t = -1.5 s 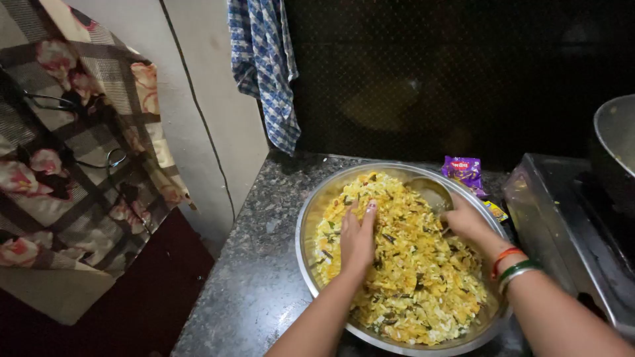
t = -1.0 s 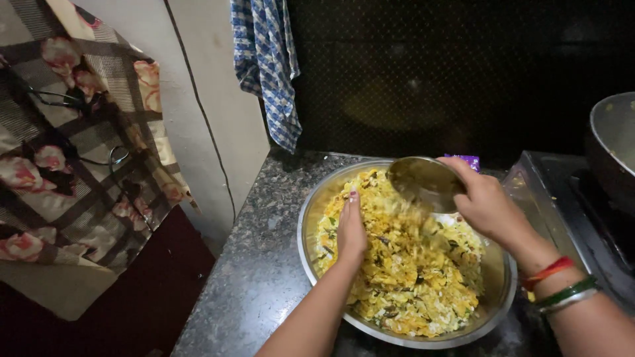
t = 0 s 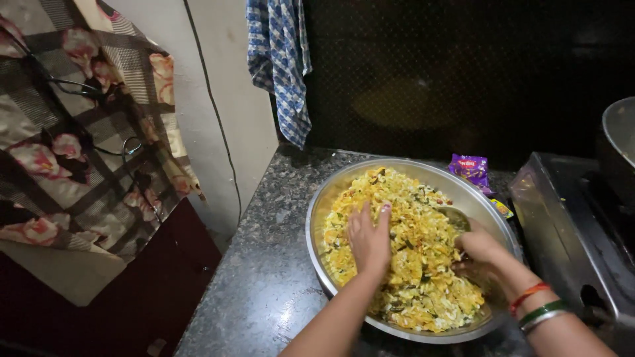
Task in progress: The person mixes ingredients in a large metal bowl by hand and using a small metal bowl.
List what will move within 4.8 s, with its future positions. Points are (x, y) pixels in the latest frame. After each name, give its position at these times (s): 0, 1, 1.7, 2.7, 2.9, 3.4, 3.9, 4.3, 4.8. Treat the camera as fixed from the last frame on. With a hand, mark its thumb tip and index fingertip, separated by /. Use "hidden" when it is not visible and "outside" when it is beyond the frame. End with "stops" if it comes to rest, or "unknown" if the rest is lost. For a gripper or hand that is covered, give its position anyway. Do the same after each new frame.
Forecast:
small steel bowl: (456, 226) (441, 183) (458, 192) (464, 185) (470, 191) (430, 174) (412, 180) (426, 188) (458, 183)
left hand: (388, 207)/(366, 200) (387, 193)/(385, 211) (367, 195)/(345, 189) (359, 190)/(348, 187) (358, 189)/(346, 189) (357, 184)/(345, 185) (357, 183)/(358, 186) (362, 176)/(370, 184) (349, 178)/(348, 195)
right hand: (457, 245)/(450, 221) (464, 198)/(452, 156) (477, 202)/(476, 173) (497, 194)/(478, 161) (491, 203)/(486, 172) (449, 182)/(437, 159) (426, 192)/(414, 170) (462, 194)/(423, 170) (479, 194)/(470, 163)

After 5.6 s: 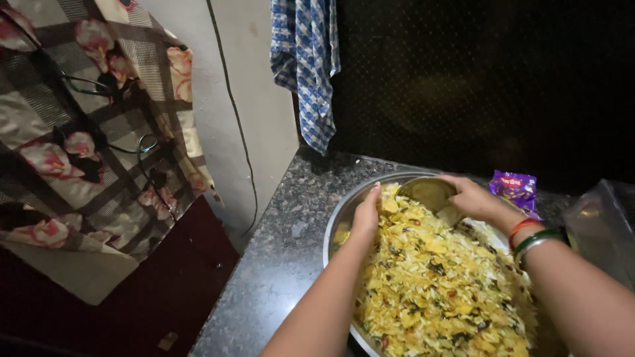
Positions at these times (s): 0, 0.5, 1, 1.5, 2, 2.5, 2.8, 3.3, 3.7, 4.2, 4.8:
small steel bowl: (431, 197) (484, 209) (520, 247) (480, 222) (494, 210) (530, 265) (509, 253) (494, 221) (486, 208) (534, 272) (499, 254)
yellow flaky snack mixture: (440, 278) (436, 279) (435, 264) (427, 266) (438, 271) (432, 259) (431, 261) (433, 265) (439, 268) (435, 259) (431, 259)
left hand: (377, 188)/(386, 193) (410, 204)/(422, 208) (384, 221)/(361, 224) (400, 212)/(397, 215) (415, 193)/(434, 196) (389, 226)/(369, 226) (401, 227)/(381, 230) (428, 208)/(410, 201) (426, 198)/(435, 200) (400, 237)/(363, 235) (421, 233)/(392, 233)
right hand: (450, 201)/(432, 183) (531, 220)/(487, 184) (533, 260)/(547, 235) (488, 243)/(490, 221) (530, 232)/(507, 181) (541, 263)/(559, 243) (518, 270)/(523, 237) (493, 238)/(499, 208) (524, 227)/(502, 186) (552, 272)/(571, 250) (496, 271)/(502, 246)

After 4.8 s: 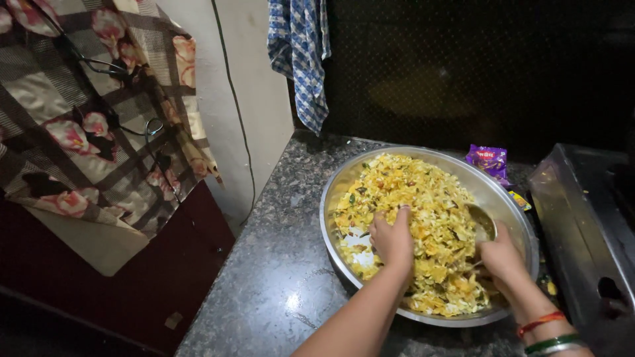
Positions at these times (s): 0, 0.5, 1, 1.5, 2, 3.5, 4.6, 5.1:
small steel bowl: (481, 228) (466, 188) (525, 236) (496, 252) (484, 226) (480, 272) (467, 198) (441, 249)
yellow flaky snack mixture: (419, 235) (424, 236) (424, 230) (417, 227) (418, 228) (416, 223) (414, 224) (413, 216)
left hand: (408, 209)/(382, 212) (421, 179)/(420, 181) (394, 206)/(373, 206) (404, 225)/(374, 223) (421, 211)/(395, 206) (411, 229)/(381, 215) (388, 217)/(379, 205) (384, 218)/(380, 206)
right hand: (479, 244)/(484, 221) (492, 209)/(479, 169) (532, 235)/(557, 211) (501, 256)/(510, 231) (475, 239)/(479, 217) (472, 261)/(474, 241) (514, 187)/(493, 190) (481, 231)/(473, 236)

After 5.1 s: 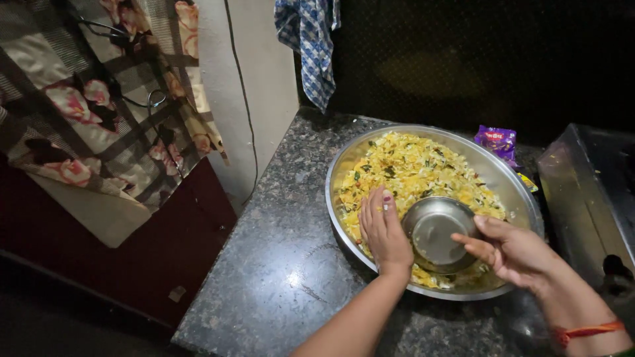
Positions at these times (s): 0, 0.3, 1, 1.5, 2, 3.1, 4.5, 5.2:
small steel bowl: (443, 234) (449, 219) (437, 238) (459, 250) (486, 241) (464, 174) (475, 160) (494, 168)
yellow flaky snack mixture: (417, 200) (413, 203) (418, 200) (420, 204) (422, 208) (419, 214) (430, 216) (428, 220)
left hand: (388, 200)/(384, 188) (388, 202)/(384, 189) (389, 204)/(388, 193) (397, 202)/(391, 197) (402, 204)/(388, 196) (384, 184)/(367, 180) (438, 162)/(429, 149) (383, 170)/(354, 162)
right hand: (484, 218)/(476, 222) (499, 210)/(488, 214) (484, 227)/(474, 233) (478, 231)/(481, 242) (502, 212)/(502, 222) (472, 179)/(467, 142) (504, 170)/(488, 136) (511, 174)/(510, 147)

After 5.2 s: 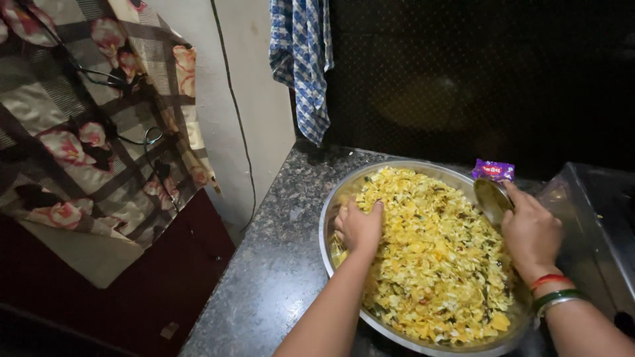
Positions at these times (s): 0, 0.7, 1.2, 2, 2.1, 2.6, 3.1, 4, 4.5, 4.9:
small steel bowl: (493, 203) (462, 204) (473, 200) (496, 202) (495, 202) (457, 186) (431, 177) (437, 196) (492, 214) (460, 216)
left hand: (381, 205)/(352, 196) (395, 192)/(388, 203) (408, 181)/(414, 184) (397, 196)/(391, 188) (383, 196)/(372, 190) (382, 184)/(369, 190) (385, 180)/(384, 189) (392, 186)/(391, 193) (382, 207)/(351, 211) (410, 214)/(392, 229)
right hand: (511, 210)/(507, 182) (465, 215)/(465, 204) (491, 206)/(477, 185) (519, 202)/(513, 181) (514, 202)/(510, 181) (476, 179)/(468, 162) (448, 177)/(438, 167) (462, 200)/(429, 184) (515, 209)/(505, 190) (467, 227)/(463, 213)

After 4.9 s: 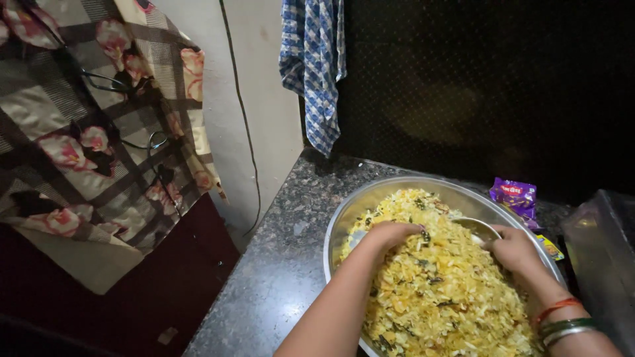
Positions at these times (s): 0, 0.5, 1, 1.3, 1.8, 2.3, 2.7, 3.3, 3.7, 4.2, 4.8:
small steel bowl: (476, 232) (484, 207) (550, 259) (546, 280) (513, 264) (501, 239) (486, 207) (538, 246) (539, 287) (497, 266) (472, 219)
yellow flaky snack mixture: (439, 280) (451, 285) (449, 281) (444, 280) (444, 283) (441, 281) (446, 287) (449, 280) (442, 280) (437, 283) (446, 292)
left hand: (423, 229)/(403, 243) (447, 217)/(431, 192) (401, 243)/(369, 237) (410, 256)/(370, 249) (429, 247)/(422, 253) (446, 236)/(418, 230) (447, 234)/(432, 203) (409, 242)/(378, 235) (412, 268)/(368, 253) (429, 266)/(401, 262) (425, 253)/(405, 207)
right hand: (483, 245)/(479, 229) (508, 212)/(491, 185) (578, 255)/(572, 226) (563, 275)/(569, 249) (512, 267)/(512, 259) (496, 241)/(489, 221) (507, 220)/(491, 194) (572, 245)/(563, 214) (561, 273)/(566, 263) (496, 270)/(490, 248) (493, 226)/(482, 204)

